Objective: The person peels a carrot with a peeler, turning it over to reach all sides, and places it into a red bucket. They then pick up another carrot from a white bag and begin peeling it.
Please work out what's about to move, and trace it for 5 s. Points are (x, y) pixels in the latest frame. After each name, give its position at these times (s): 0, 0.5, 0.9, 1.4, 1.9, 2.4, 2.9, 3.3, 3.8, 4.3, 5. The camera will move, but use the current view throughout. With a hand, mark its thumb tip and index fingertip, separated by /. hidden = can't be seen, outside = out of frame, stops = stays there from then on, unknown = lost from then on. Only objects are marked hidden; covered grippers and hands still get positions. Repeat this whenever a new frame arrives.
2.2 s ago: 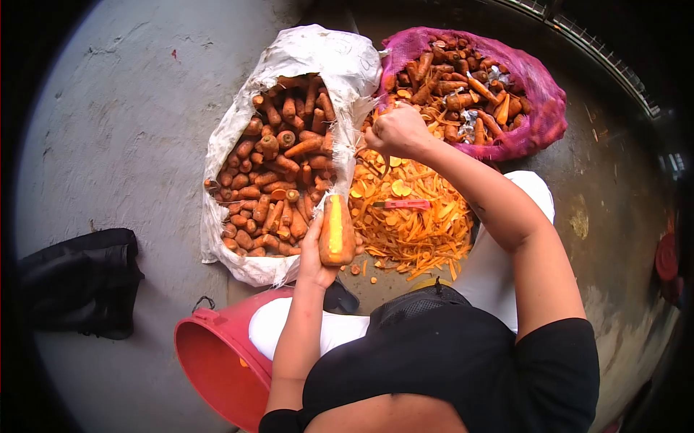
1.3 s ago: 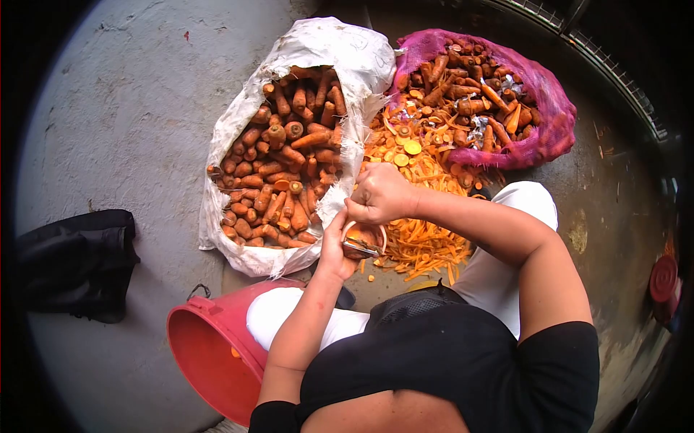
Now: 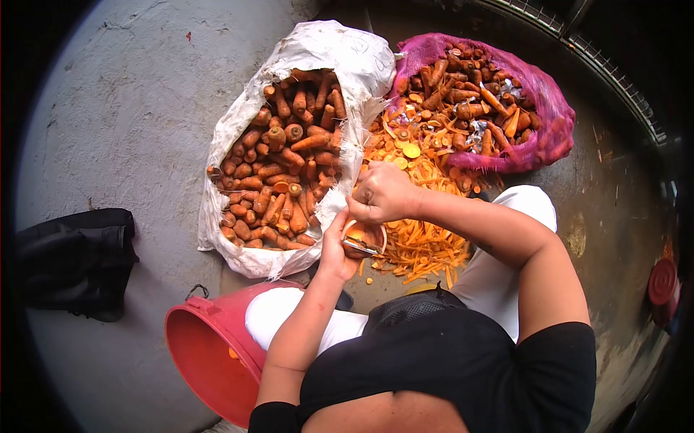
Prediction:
metal Y-shaped peeler: (364, 236) (378, 163) (362, 236) (363, 238) (382, 161) (362, 234) (361, 237) (381, 157) (362, 232) (364, 236) (371, 173)
left hand: (342, 206)/(365, 203) (329, 210)/(356, 207) (343, 205)/(366, 204) (341, 210)/(362, 206) (339, 221)/(367, 215) (340, 205)/(361, 206) (337, 206)/(359, 204) (336, 217)/(366, 215) (341, 205)/(364, 205) (338, 206)/(362, 204) (327, 205)/(356, 205)
right hand: (351, 200)/(371, 206) (374, 135)/(389, 149) (353, 204)/(376, 208) (351, 204)/(373, 210) (384, 133)/(396, 146) (351, 202)/(373, 206) (348, 201)/(371, 207) (379, 129)/(388, 141) (353, 198)/(378, 202) (351, 200)/(376, 205) (367, 140)/(380, 157)

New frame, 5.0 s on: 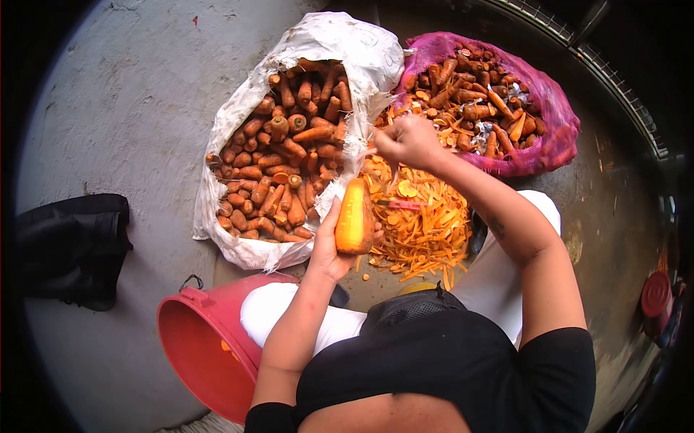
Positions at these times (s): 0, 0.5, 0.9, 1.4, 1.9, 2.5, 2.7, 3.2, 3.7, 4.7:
large thick carrot: (354, 218) (363, 224) (363, 229) (356, 220) (366, 227) (357, 220) (360, 225) (363, 227) (360, 225) (368, 236)
metal Y-shaped peeler: (380, 168) (370, 230) (379, 190) (367, 204) (373, 218) (367, 207) (367, 233) (367, 233) (383, 161) (392, 163)
left hand: (332, 199)/(361, 200) (347, 199)/(373, 200) (346, 209)/(374, 213) (338, 199)/(365, 201) (348, 204)/(372, 206) (335, 200)/(363, 205) (343, 200)/(369, 203) (342, 200)/(367, 200) (340, 206)/(370, 207) (349, 214)/(380, 217)
right hand: (377, 134)/(389, 152) (361, 193)/(385, 200) (376, 153)/(391, 165) (363, 166)/(381, 177) (366, 175)/(382, 187) (361, 173)/(376, 183) (356, 199)/(379, 204) (357, 195)/(377, 203) (387, 128)/(397, 143) (392, 132)/(406, 146)

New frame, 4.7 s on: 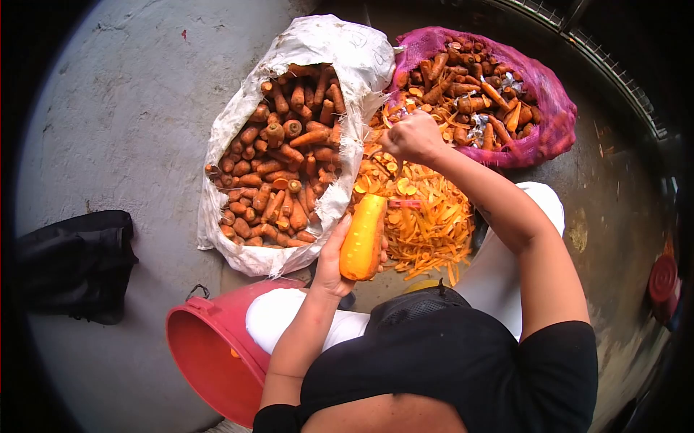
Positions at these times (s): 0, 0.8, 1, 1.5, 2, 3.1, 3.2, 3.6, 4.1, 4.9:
large thick carrot: (363, 238) (359, 225) (359, 225) (367, 238) (358, 224) (358, 234) (355, 228) stops
metal Y-shaped peeler: (385, 163) (365, 232) (365, 230) (385, 152) (362, 221) (378, 162) (380, 147) (368, 231) (366, 217) (366, 234)
left hand: (343, 217)/(375, 219) (342, 202)/(365, 200) (339, 201)/(363, 198) (346, 219)/(375, 221) (338, 203)/(362, 201) (341, 218)/(366, 217) (335, 215)/(363, 213) (336, 203)/(360, 201) stops
right hand: (383, 132)/(399, 145) (354, 197)/(377, 201) (352, 196)/(374, 200) (385, 128)/(405, 138) (351, 188)/(370, 193) (377, 127)/(394, 140) (383, 113)/(397, 127) (355, 195)/(379, 200) (357, 180)/(377, 189) (353, 200)/(375, 203)

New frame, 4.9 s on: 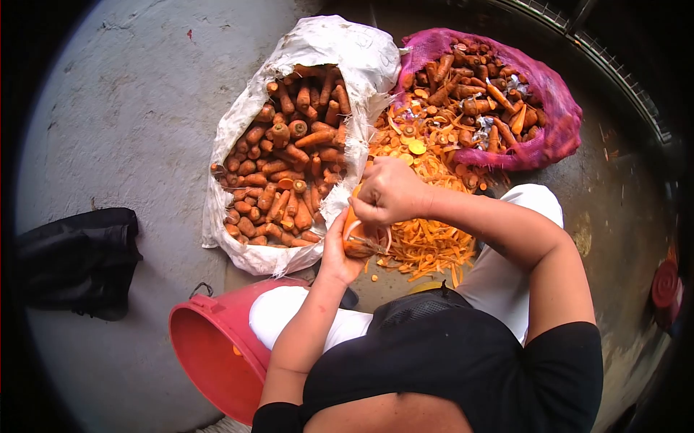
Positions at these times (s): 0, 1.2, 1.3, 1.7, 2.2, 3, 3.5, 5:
large thick carrot: (359, 225) (357, 230) (359, 229) (360, 229) (358, 227) (358, 233) (363, 237) (356, 241)
metal Y-shaped peeler: (369, 236) (367, 236) (367, 238) (369, 207) (368, 207) (383, 158) (373, 245) (370, 195)
left hand: (341, 208)/(364, 207) (343, 209)/(366, 209) (343, 209)/(367, 209) (341, 211)/(369, 213) (337, 209)/(365, 208) (339, 215)/(368, 217) (345, 212)/(372, 214) (335, 228)/(363, 225)
right hand: (357, 202)/(379, 205) (354, 201)/(376, 205) (355, 204)/(376, 207) (363, 169)/(382, 181) (360, 169)/(379, 182) (388, 126)/(402, 140) (361, 209)/(385, 215) (365, 160)/(380, 173)

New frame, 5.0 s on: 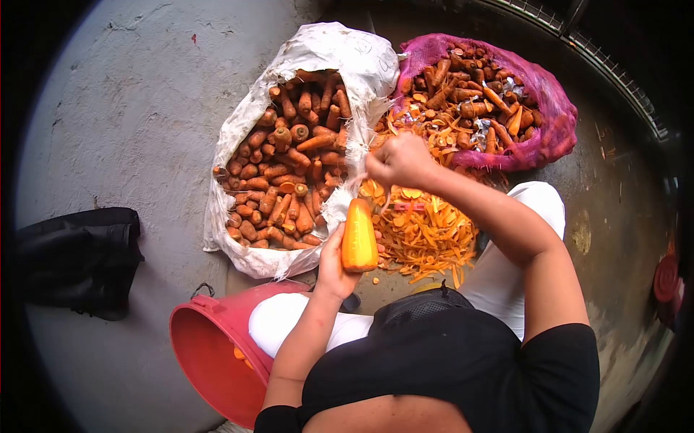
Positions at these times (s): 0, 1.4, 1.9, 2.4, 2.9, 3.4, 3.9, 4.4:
metal Y-shaped peeler: (372, 191) (382, 176) (368, 254) (377, 179) (370, 223) (370, 254) (403, 160) (369, 261)
right hand: (367, 157)/(381, 171) (383, 141)/(397, 157) (356, 218)/(379, 224) (379, 147)/(394, 162) (362, 189)/(378, 198) (358, 220)/(380, 224) (403, 133)/(421, 144) (359, 227)/(381, 229)

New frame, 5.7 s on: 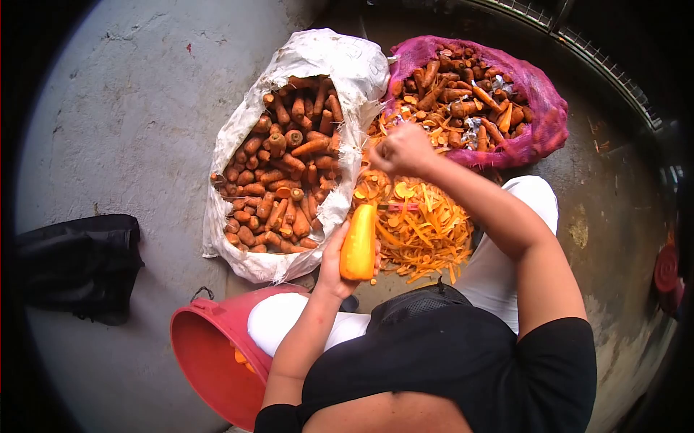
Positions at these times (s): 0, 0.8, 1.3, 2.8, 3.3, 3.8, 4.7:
metal Y-shaped peeler: (375, 184) (362, 254) (401, 155) (403, 161) (361, 238) (389, 166) (365, 230)
left hand: (343, 223)/(374, 221) (338, 219)/(365, 220) (343, 223)/(371, 226) (354, 226)/(379, 229) (338, 213)/(360, 211) (351, 223)/(376, 225) (339, 212)/(363, 209)
right hand: (373, 154)/(393, 165) (350, 223)/(368, 223) (398, 122)/(412, 134) (400, 138)/(413, 147) (351, 207)/(371, 211) (383, 143)/(399, 150) (355, 192)/(376, 200)

